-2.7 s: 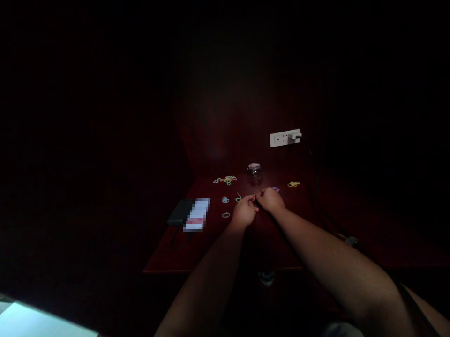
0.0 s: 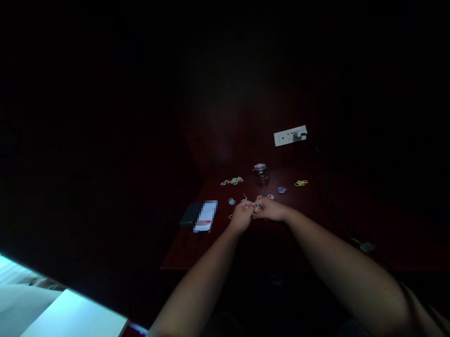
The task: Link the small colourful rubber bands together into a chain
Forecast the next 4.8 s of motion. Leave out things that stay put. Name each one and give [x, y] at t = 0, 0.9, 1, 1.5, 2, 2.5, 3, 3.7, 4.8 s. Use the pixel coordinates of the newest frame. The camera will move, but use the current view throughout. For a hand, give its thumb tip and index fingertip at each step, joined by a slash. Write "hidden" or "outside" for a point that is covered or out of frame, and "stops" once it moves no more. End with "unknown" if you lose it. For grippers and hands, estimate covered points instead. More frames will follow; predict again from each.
small green rubber band: [257, 206] [265, 217] stops
left hand: [253, 205]/[255, 207] [267, 221]/[265, 220] [269, 223]/[267, 218] [270, 223]/[270, 216] [268, 220]/[268, 216] stops
right hand: [252, 219]/[256, 216] [265, 219]/[268, 220] [265, 218]/[270, 218] [268, 219]/[274, 216] [267, 219]/[271, 218] [267, 218]/[269, 218] stops

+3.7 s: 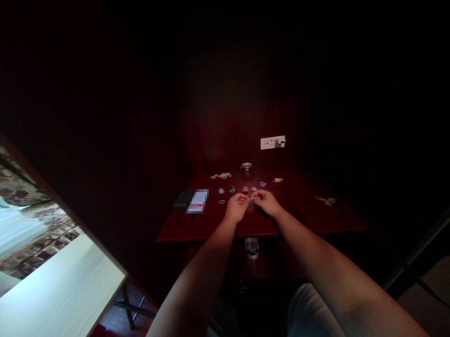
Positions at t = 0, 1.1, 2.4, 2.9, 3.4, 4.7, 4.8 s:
right hand: [250, 200]/[252, 200] [251, 200]/[252, 199] [252, 193]/[253, 201] [253, 192]/[253, 202] [254, 192]/[256, 201] [258, 190]/[260, 198] [253, 194]/[256, 202]

